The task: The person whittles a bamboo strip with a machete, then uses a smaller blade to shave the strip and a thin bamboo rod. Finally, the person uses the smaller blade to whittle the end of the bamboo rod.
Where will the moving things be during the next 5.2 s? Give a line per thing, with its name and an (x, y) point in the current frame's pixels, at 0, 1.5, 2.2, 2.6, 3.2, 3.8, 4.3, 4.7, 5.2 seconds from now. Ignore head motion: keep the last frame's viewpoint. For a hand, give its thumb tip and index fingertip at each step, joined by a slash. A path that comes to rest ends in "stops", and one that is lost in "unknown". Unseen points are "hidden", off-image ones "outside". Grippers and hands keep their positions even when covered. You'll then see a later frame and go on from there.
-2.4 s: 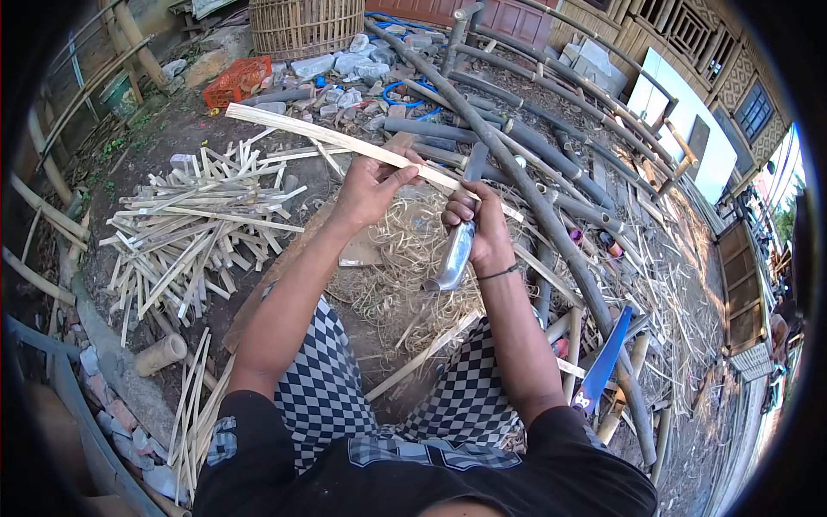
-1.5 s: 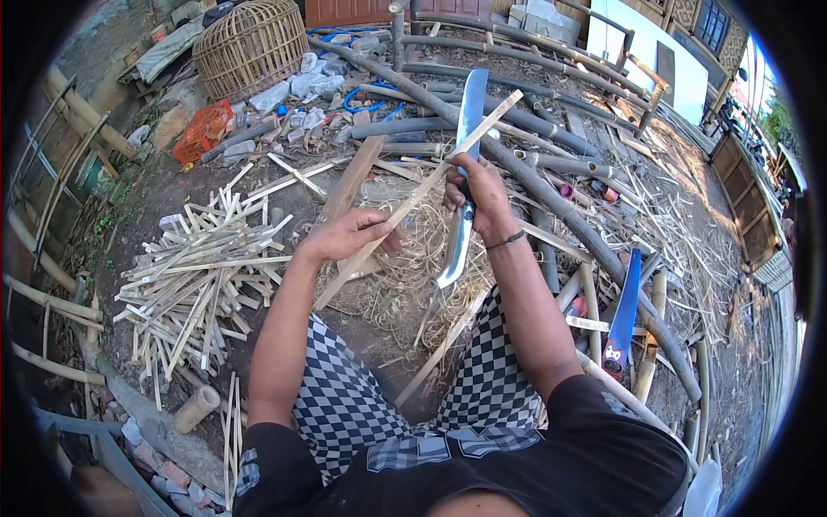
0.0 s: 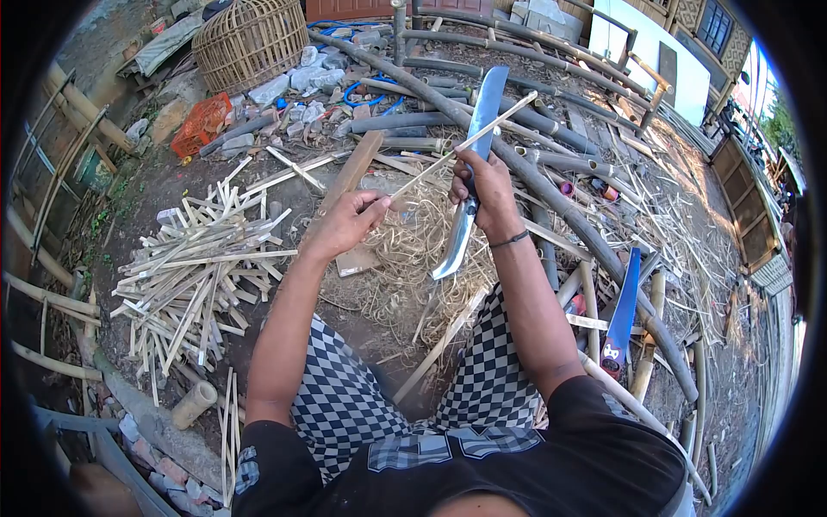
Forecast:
machete: (478, 146) (432, 152) (401, 160) (393, 161) (422, 152) (443, 141) (429, 146) (433, 143) (379, 171)
long thin bamboo strip: (426, 171) (380, 168) (395, 164) (414, 157) (406, 157) (417, 147) (407, 145) (409, 142) (426, 144)
left hand: (388, 197)/(393, 208) (358, 179)/(347, 176) (363, 175)/(350, 182) (371, 176)/(361, 175) (354, 204)/(357, 213) (334, 199)/(333, 213) (330, 187)/(318, 199) (341, 183)/(329, 194) (350, 184)/(339, 192)
right hand: (458, 145)/(465, 151) (428, 155)/(434, 176) (401, 164)/(409, 185) (394, 170)/(395, 192) (418, 153)/(413, 157) (438, 143)/(431, 150) (425, 149)/(420, 160) (423, 150)/(422, 167) (382, 179)/(382, 190)

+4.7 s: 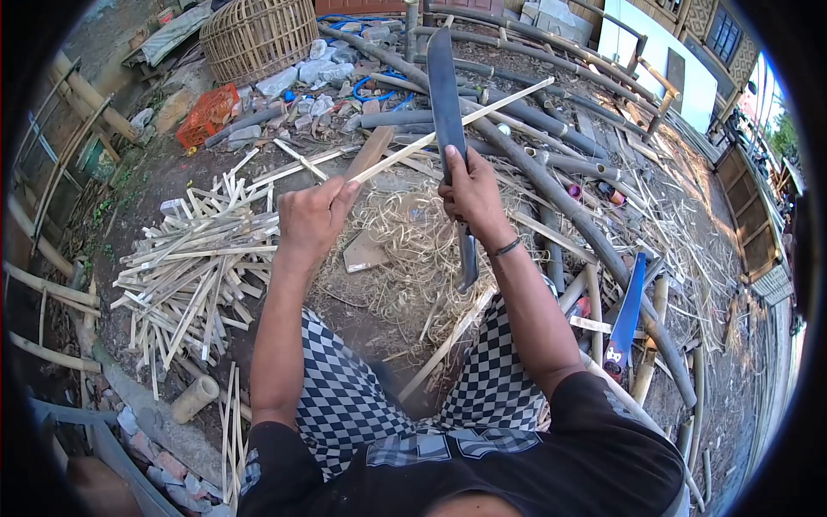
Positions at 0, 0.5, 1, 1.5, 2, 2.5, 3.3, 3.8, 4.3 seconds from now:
machete: (452, 142) (397, 168) (397, 166) (406, 167) (396, 172) (406, 167) (481, 166) (500, 164) (506, 160)
long thin bamboo strip: (429, 140) (446, 143) (442, 134) (458, 152) (445, 153) (434, 177) (416, 134) (455, 144) (464, 147)
left hand: (359, 179)/(345, 189) (368, 180)/(355, 188) (365, 177)/(351, 184) (383, 191)/(372, 188) (381, 191)/(370, 189) (385, 190)/(375, 187) (327, 160)/(330, 165) (341, 171)/(344, 176) (374, 203)/(382, 213)
right hand: (442, 148)/(440, 165) (400, 177)/(398, 187) (396, 180)/(393, 187) (396, 172)/(412, 212) (387, 180)/(404, 213) (397, 167)/(407, 212) (505, 134)/(469, 168) (481, 138)/(468, 148) (481, 137)/(482, 158)

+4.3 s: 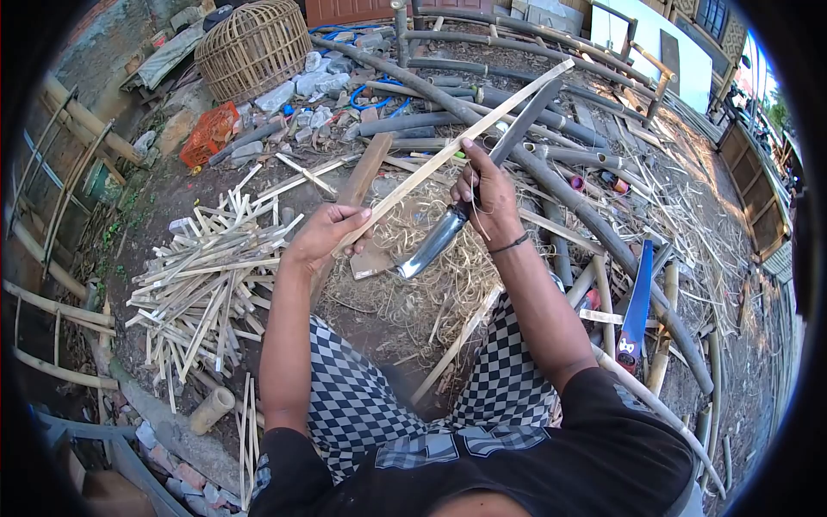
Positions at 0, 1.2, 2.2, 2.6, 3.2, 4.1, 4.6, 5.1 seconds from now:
machete: (495, 158) (514, 120) (463, 141) (473, 126) (430, 154) (430, 154) (422, 157) (426, 150)
long thin bamboo strip: (452, 149) (437, 144) (428, 145) (429, 136) (444, 145) (456, 141) (440, 151) (431, 115)
left hand: (369, 210)/(379, 219) (338, 195)/(333, 199) (343, 189)/(336, 193) (341, 185)/(330, 190) (363, 190)/(348, 189) (374, 191)/(360, 191) (383, 192)/(370, 192) (381, 191)/(378, 175)
right hand: (468, 137)/(471, 158) (510, 119)/(513, 151) (460, 134)/(470, 160) (470, 122)/(471, 156) (428, 153)/(433, 178) (418, 157)/(433, 187) (411, 162)/(427, 194) (420, 154)/(427, 191)

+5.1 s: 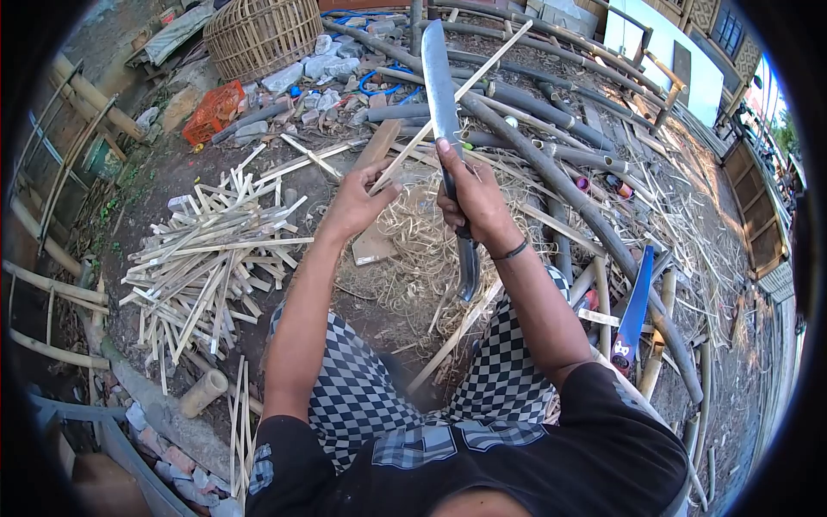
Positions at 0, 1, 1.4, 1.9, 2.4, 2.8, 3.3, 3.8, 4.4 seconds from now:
machete: (447, 137) (435, 146) (482, 143) (493, 135) (506, 122) (519, 116) (527, 111) (507, 116) (479, 121)
long thin bamboo strip: (450, 103) (341, 130) (373, 99) (421, 91) (459, 118) (460, 132) (457, 131) (456, 135) (452, 129)
left hand: (394, 175)/(392, 160) (348, 159)/(361, 158) (353, 162)/(368, 163) (373, 172)/(376, 177) (373, 182)/(366, 182) (367, 187)/(356, 186) (365, 193)/(352, 189) (372, 194)/(361, 187) (373, 189)/(348, 202)
right hand: (442, 141)/(444, 178) (433, 150)/(439, 188) (452, 149)/(467, 163) (474, 134)/(479, 165) (499, 122)/(488, 153) (513, 120)/(505, 141) (523, 110)/(522, 132) (506, 118)/(511, 138) (478, 123)/(485, 141)

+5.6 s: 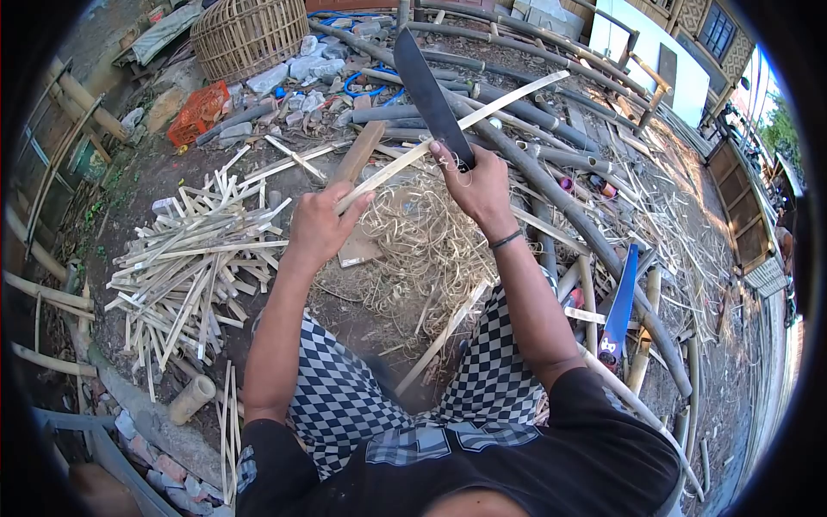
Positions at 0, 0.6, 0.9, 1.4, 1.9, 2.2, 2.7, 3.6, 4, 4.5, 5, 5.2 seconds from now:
machete: (452, 142) (448, 141) (448, 142) (457, 137) (457, 134) (461, 132) (483, 127) (499, 110) (458, 127) (462, 117) (444, 144) (448, 144)
long thin bamboo strip: (446, 132) (444, 131) (441, 128) (441, 119) (431, 108) (403, 100) (402, 94) (450, 127) (442, 124) (443, 124) (451, 131) (454, 132)
left hand: (371, 193)/(352, 198) (371, 189)/(349, 187) (372, 187)/(350, 184) (368, 188)/(359, 182) (361, 182)/(355, 188) (356, 177)/(359, 191) (353, 179)/(351, 200) (357, 193)/(356, 187) (364, 187)/(359, 181) (363, 188)/(357, 180) (374, 191)/(365, 187) (376, 191)/(368, 185)
right hand: (433, 144)/(457, 162) (429, 144)/(450, 166) (430, 145)/(443, 167) (439, 141)/(451, 168) (440, 139)/(451, 169) (443, 138)/(452, 165) (474, 125)/(474, 160) (499, 113)/(495, 131) (457, 127)/(464, 144) (462, 119)/(463, 147) (424, 152)/(446, 160) (431, 146)/(449, 160)

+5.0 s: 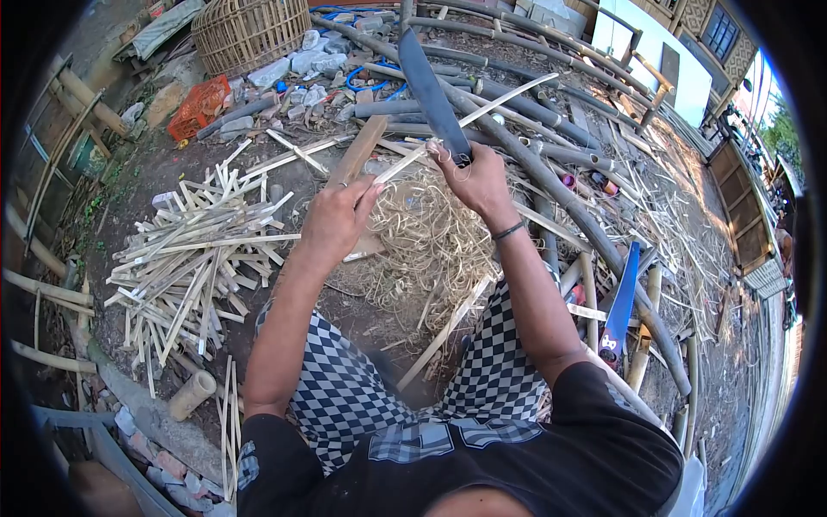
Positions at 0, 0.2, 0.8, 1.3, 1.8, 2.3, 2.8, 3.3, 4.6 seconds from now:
machete: (451, 138) (455, 139) (461, 132) (448, 135) (461, 134) (472, 129) (472, 128) (508, 141) (514, 134)
long thin bamboo strip: (459, 125) (461, 126) (474, 118) (462, 113) (451, 116) (451, 144) (425, 152) (401, 126) (476, 139)
left hand: (381, 185)/(371, 180) (383, 185)/(374, 178) (388, 183)/(380, 175) (384, 177)/(377, 173) (384, 184)/(381, 175) (379, 181)/(378, 169) (374, 180)/(373, 171) (353, 164)/(346, 157) (374, 181)/(376, 182)
right hand: (432, 146)/(452, 155) (438, 140)/(456, 155) (445, 133)/(458, 160) (433, 143)/(446, 164) (446, 135)/(455, 160) (463, 126)/(464, 158) (466, 125)/(459, 155) (471, 144)/(496, 157) (483, 127)/(492, 142)

